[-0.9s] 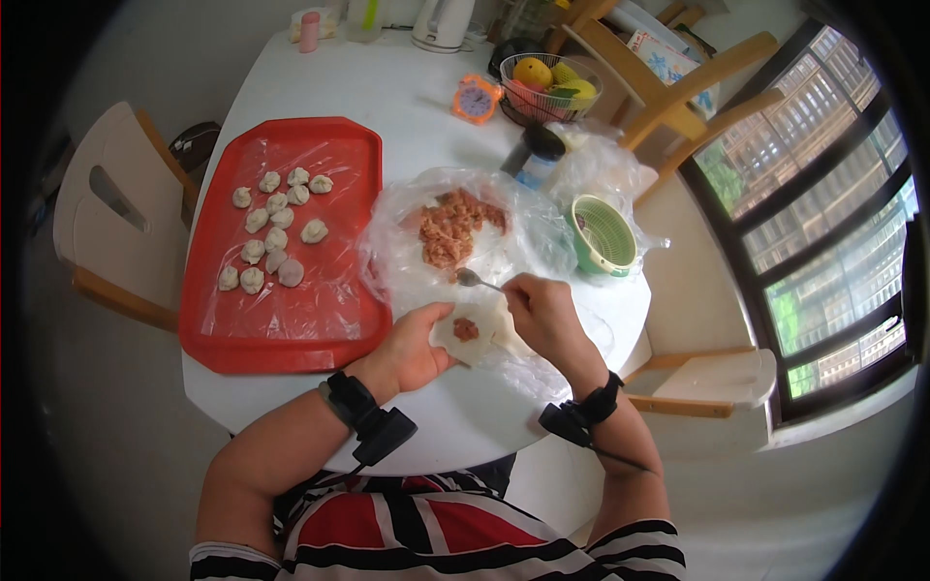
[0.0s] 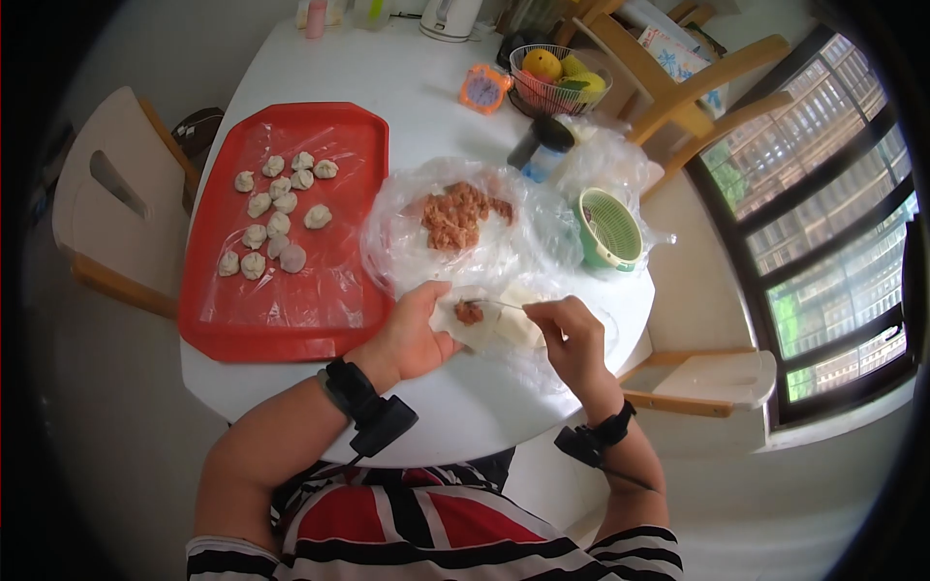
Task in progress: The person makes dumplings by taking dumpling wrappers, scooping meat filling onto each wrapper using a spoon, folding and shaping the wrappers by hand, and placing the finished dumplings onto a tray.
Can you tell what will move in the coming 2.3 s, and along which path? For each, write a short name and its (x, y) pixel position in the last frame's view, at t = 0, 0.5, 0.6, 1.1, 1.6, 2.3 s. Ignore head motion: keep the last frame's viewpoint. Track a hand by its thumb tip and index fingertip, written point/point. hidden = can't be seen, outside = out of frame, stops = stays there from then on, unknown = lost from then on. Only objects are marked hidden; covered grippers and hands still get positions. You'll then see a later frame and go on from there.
small metal spoon: (514, 306) (531, 312) (535, 307) (537, 293) (526, 296) (526, 296)
right hand: (540, 317)/(534, 301) (560, 333)/(550, 315) (566, 329)/(557, 312) (546, 313)/(547, 297) (506, 321)/(501, 307) (477, 352)/(473, 341)

